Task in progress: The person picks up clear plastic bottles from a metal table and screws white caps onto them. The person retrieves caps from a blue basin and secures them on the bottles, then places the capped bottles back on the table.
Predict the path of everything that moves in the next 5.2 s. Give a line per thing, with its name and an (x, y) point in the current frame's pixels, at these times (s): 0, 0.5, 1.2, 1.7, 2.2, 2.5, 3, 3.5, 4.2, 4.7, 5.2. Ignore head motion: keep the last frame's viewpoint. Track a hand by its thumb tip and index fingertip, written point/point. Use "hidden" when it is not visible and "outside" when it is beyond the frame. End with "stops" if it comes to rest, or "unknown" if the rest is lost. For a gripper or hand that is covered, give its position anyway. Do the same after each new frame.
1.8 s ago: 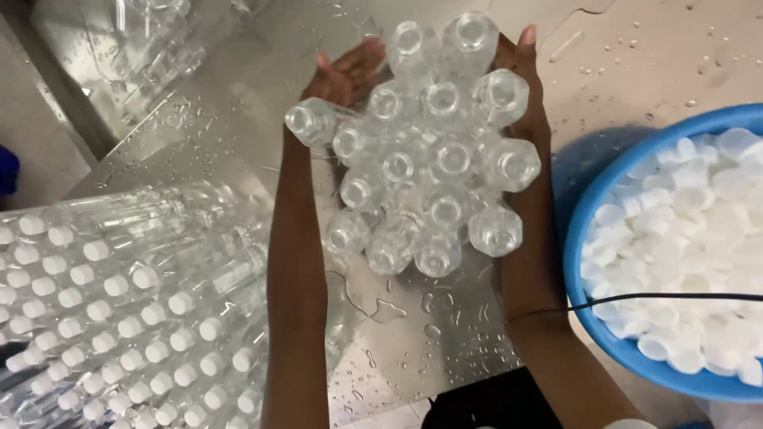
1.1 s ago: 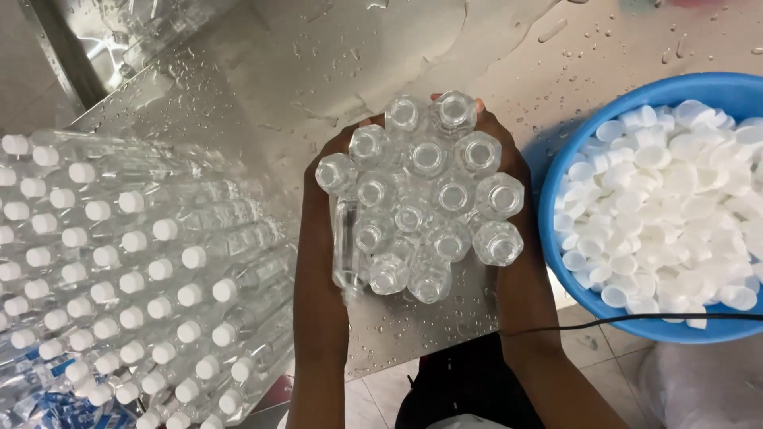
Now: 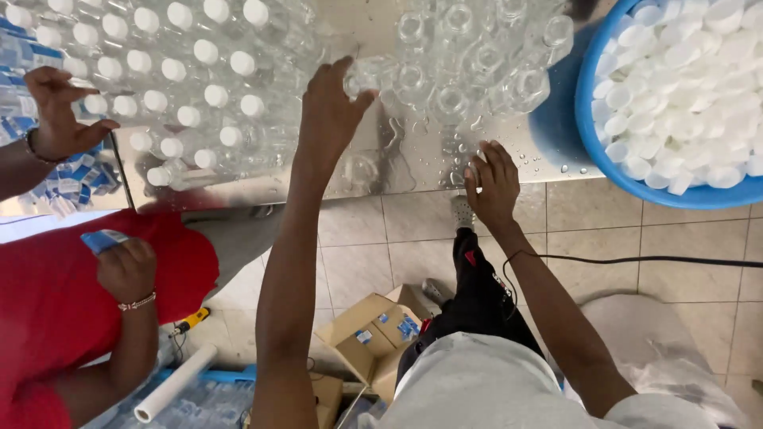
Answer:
clear plastic bottle: (370, 77) (375, 53) (356, 90) (532, 189) outside outside outside outside stops
handful of white caps: hidden hidden hidden hidden hidden hidden hidden hidden hidden (734, 63) outside
left hand: (376, 97)/(349, 63) (392, 72)/(351, 22) (375, 111)/(350, 73) (507, 253)/(533, 123) (676, 140)/(678, 113) (754, 106)/(732, 89) (691, 108)/(686, 79) (671, 113)/(677, 50) (682, 87)/(689, 61) (730, 56)/(724, 41) outside/(758, 28)
right hand: (464, 172)/(472, 160) (469, 167)/(473, 157) (461, 179)/(463, 163) (488, 208)/(563, 140) outside outside outside outside (708, 64)/(715, 39) outside/(758, 37) outside

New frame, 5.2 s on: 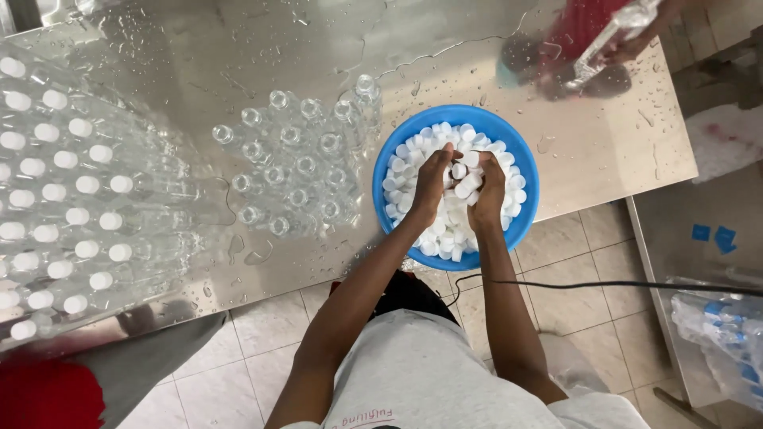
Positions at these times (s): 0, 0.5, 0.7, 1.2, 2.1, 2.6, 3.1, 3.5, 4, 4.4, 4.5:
handful of white caps: (465, 174) (479, 178) (483, 187) (459, 186) (330, 242) (277, 277) (283, 283) (287, 288) (293, 294) hidden hidden
white bottle cap: hidden hidden hidden hidden hidden hidden hidden hidden (290, 262) (261, 238) (263, 237)
white bottle cap: hidden hidden hidden hidden (397, 186) (342, 203) (383, 217) (397, 210) (337, 219) (323, 220) (321, 220)
left hand: (448, 146)/(456, 152) (444, 151)/(449, 153) (435, 139)/(441, 163) (447, 169)/(461, 177) (317, 221)/(341, 207) (251, 249)/(269, 245) (392, 257)/(378, 245) (356, 253)/(358, 240) (281, 263)/(289, 254) (247, 231)/(269, 230) (250, 227)/(269, 226)
right hand: (482, 155)/(474, 159) (494, 157)/(478, 156) (472, 176)/(473, 160) (474, 156)/(466, 150) (402, 189)/(387, 176) (341, 205)/(330, 191) (381, 218)/(375, 207) (394, 213)/(387, 202) (336, 222)/(329, 209) (317, 223)/(314, 210) (316, 221)/(313, 207)

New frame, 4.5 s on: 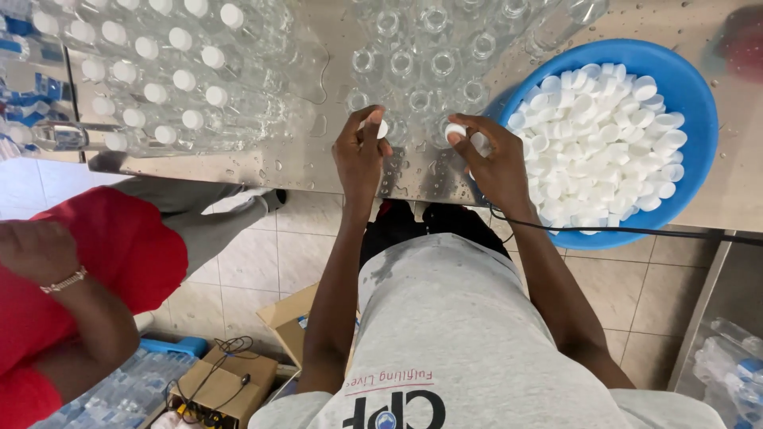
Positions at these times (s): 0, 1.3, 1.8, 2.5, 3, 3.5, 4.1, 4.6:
handful of white caps: hidden (384, 190) (605, 142) (589, 143) (413, 183) (360, 166) (363, 163) (342, 158)
white bottle cap: (380, 127) (393, 117) stops
white bottle cap: hidden hidden hidden (664, 112) (484, 85) (475, 78) (462, 75) (462, 75)
left hand: (374, 110)/(389, 117) (392, 147)/(397, 147) (582, 103)/(594, 108) (604, 97)/(620, 105) (410, 152)/(433, 152) (349, 132)/(378, 140) (367, 125)/(402, 152) (345, 131)/(372, 123)
right hand: (453, 131)/(454, 114) (591, 116)/(572, 117) (686, 105)/(679, 97) (664, 114)/(667, 85) (480, 93)/(480, 64) (476, 73)/(474, 62) (431, 111)/(430, 79) (418, 108)/(421, 80)

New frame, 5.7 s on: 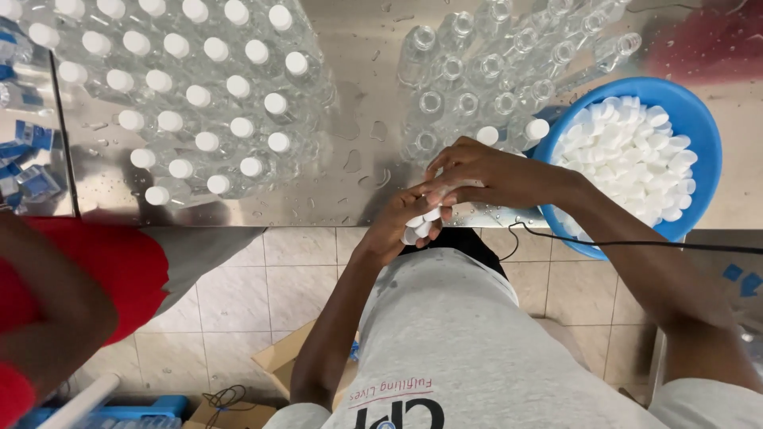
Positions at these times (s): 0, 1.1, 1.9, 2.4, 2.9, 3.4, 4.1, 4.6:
handful of white caps: (421, 223) (381, 204) (425, 220) (383, 211) (395, 210) (396, 201) (382, 214) (386, 201)
white bottle cap: (434, 198) (427, 139) stops
white bottle cap: hidden hidden (433, 185) (431, 99) stops
left hand: (438, 195)/(454, 189) (361, 168)/(397, 165) (436, 192)/(443, 154) (390, 196)/(407, 171) (396, 185)/(406, 185) (395, 170)/(413, 182) (374, 164)/(398, 191) (386, 173)/(413, 166)
right hand: (447, 201)/(421, 193) (423, 143)/(421, 131) (447, 211)/(422, 197) (429, 107)/(427, 90) (427, 99)/(428, 94) (425, 151)/(418, 126) (461, 110)/(460, 86) (457, 97)/(456, 91)

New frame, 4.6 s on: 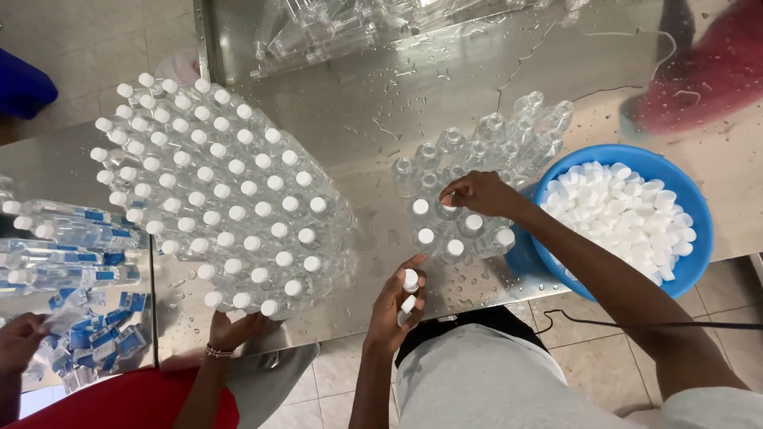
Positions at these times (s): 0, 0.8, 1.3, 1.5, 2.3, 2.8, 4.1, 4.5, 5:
handful of white caps: (408, 296) (454, 281) (436, 284) (447, 274) (467, 280) hidden hidden hidden hidden
white bottle cap: hidden hidden hidden hidden (468, 268) (434, 243) (427, 177) stops
left hand: (402, 272)/(424, 262) (450, 254)/(463, 248) (423, 255)/(446, 264) (438, 244)/(454, 259) (447, 239)/(477, 250) (437, 238)/(441, 231) (428, 179)/(428, 171) (425, 173)/(421, 168) (382, 168)/(411, 165)
right hand: (446, 202)/(445, 198) (474, 215)/(470, 197) (475, 199)/(475, 197) (476, 197)/(473, 192) (502, 188)/(501, 166) (503, 177)/(497, 173) (501, 173)/(496, 171) (503, 169)/(503, 163) (430, 207)/(418, 195)

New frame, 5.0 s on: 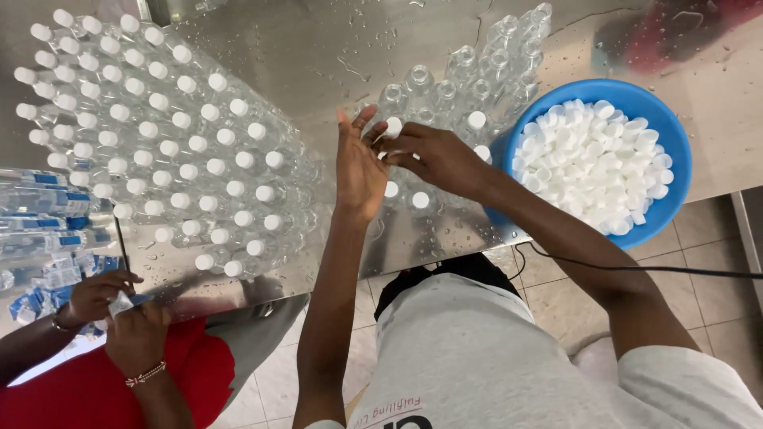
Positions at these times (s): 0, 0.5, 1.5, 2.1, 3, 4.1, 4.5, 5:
white bottle cap: (383, 155) (426, 116) (429, 115) (429, 115) (429, 115) (429, 115) (429, 115) hidden
handful of white caps: hidden hidden hidden (587, 147) (525, 196) (387, 216) (403, 203) (368, 226)
white bottle cap: hidden hidden hidden hidden (629, 142) (485, 91) (481, 87) (481, 87)
white bottle cap: hidden hidden hidden hidden hidden (388, 201) (401, 183) (368, 111)
left hand: (338, 116)/(373, 110) (325, 216)/(340, 204) (548, 165)/(558, 118) (577, 117)/(579, 126) (531, 164)/(541, 179) (378, 190)/(402, 194) (388, 171)/(423, 166) (355, 203)/(377, 177)
right hand: (394, 158)/(380, 145) (424, 116)/(419, 110) (571, 139)/(580, 102) (587, 149)/(581, 132) (624, 152)/(613, 135) (483, 84)/(483, 83) (427, 153)/(421, 134) (364, 127)/(362, 107)

